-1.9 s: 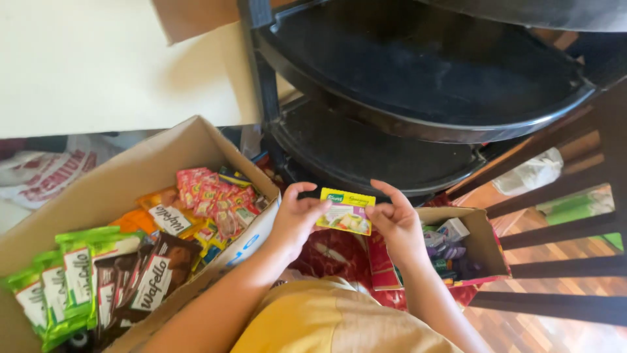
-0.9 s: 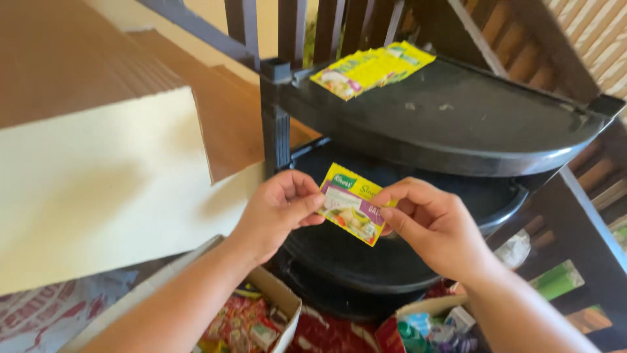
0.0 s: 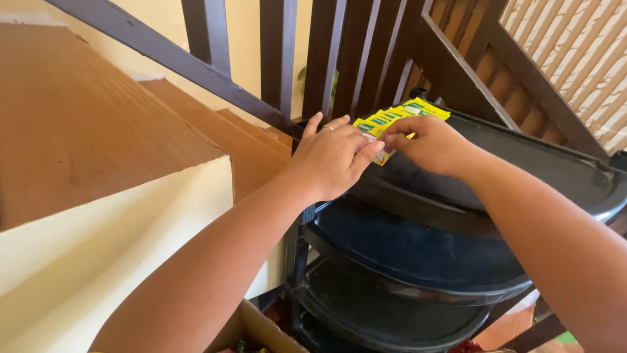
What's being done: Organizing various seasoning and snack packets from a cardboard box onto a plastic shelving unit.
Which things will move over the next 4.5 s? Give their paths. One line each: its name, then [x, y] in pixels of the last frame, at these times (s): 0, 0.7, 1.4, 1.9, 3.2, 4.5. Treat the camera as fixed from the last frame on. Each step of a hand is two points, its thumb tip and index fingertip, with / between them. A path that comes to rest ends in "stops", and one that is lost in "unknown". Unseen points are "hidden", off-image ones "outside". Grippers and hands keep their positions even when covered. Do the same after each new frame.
yellow Knorr seasoning packet: [373, 140] [377, 144] [376, 141] [378, 141] [376, 142] [386, 148]
left hand: [377, 148]/[369, 150] [378, 144]/[370, 154] [381, 142]/[367, 152] [384, 141]/[369, 150] [375, 135]/[344, 158] [384, 139]/[372, 134]
right hand: [391, 142]/[386, 142] [427, 161]/[401, 154] [440, 150]/[412, 147] [450, 139]/[422, 137] [417, 153]/[391, 158] [442, 162]/[415, 147]

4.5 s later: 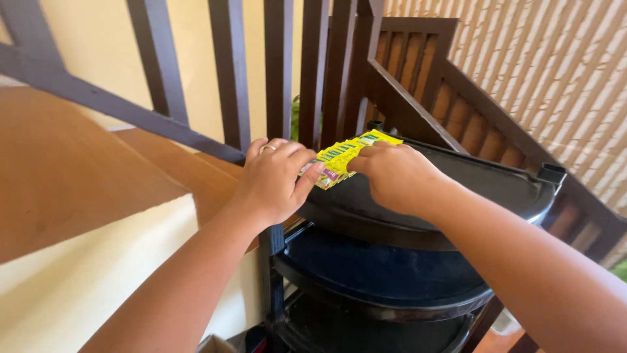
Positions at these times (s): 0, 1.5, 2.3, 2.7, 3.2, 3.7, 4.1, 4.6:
left hand: [319, 165]/[312, 161] outside outside outside outside outside outside outside
right hand: [376, 182]/[354, 170] outside outside outside outside outside outside outside

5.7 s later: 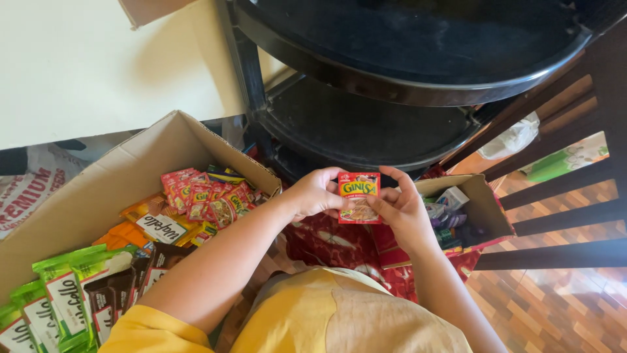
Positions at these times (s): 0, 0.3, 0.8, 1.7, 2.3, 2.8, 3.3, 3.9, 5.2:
red Ginisa packet with brown food picture: [359, 197] [360, 198] [364, 193] [436, 123] outside outside outside outside outside
left hand: [352, 205]/[355, 181] [353, 205]/[356, 180] [354, 207]/[355, 183] [396, 149]/[410, 125] outside outside outside outside outside
right hand: [370, 198]/[380, 170] [372, 198]/[384, 169] [376, 198]/[387, 169] [460, 133]/[467, 108] outside outside outside outside outside

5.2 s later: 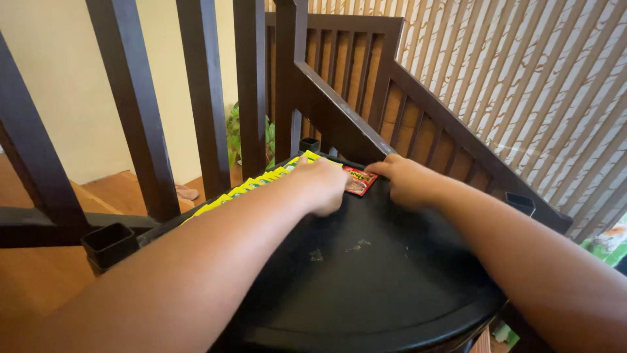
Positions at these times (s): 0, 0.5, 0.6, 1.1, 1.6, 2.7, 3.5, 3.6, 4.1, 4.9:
red Ginisa packet with brown food picture: [359, 180] [344, 177] stops
left hand: [328, 197]/[349, 185] [322, 175]/[345, 158] [323, 180]/[348, 159] [314, 269]/[332, 237] outside outside outside outside outside outside
right hand: [395, 187]/[366, 172] [410, 187]/[391, 168] [416, 192]/[395, 172] [414, 241]/[391, 208] outside outside outside outside outside outside

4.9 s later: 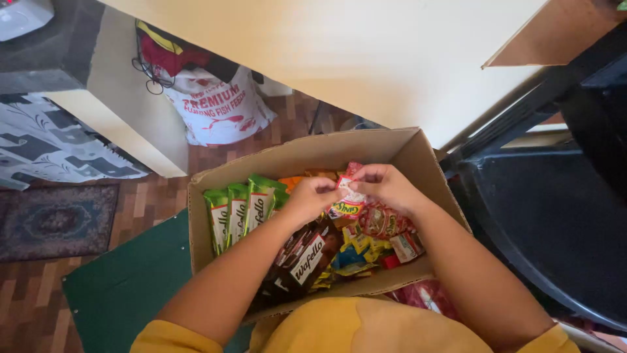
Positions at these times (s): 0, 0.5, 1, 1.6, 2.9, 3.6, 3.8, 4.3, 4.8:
red Ginisa packet with white rice picture: [348, 197] [349, 194] [349, 187] [345, 183] [402, 179] outside outside outside outside
left hand: [344, 193]/[340, 194] [344, 192]/[339, 192] [344, 196]/[341, 193] [335, 183]/[334, 169] [394, 180]/[395, 173] outside outside outside outside
right hand: [352, 186]/[351, 184] [350, 184]/[348, 182] [353, 176]/[351, 173] [349, 182]/[346, 176] [427, 184]/[435, 152] outside outside unknown

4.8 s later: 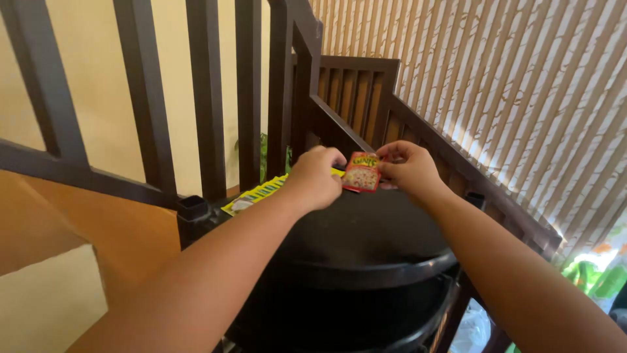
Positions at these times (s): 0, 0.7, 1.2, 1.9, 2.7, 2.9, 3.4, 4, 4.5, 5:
red Ginisa packet with white rice picture: [362, 172] [354, 176] [354, 174] [352, 174] [354, 176] [354, 175] [353, 177] [352, 184] stops
left hand: [337, 177]/[340, 164] [335, 187]/[348, 180] [332, 191]/[343, 184] [334, 191]/[345, 184] [332, 192]/[342, 187] [332, 191]/[343, 186] [332, 191]/[344, 187] [332, 179]/[340, 170] [328, 185]/[343, 162] [314, 214]/[330, 191]
right hand: [378, 165]/[378, 155] [374, 175]/[368, 170] [382, 179]/[365, 167] [384, 182]/[368, 171] [385, 186]/[364, 177] [384, 187]/[363, 177] [385, 185]/[364, 175] [377, 168]/[364, 160] [378, 188]/[366, 169] [379, 214]/[367, 192]

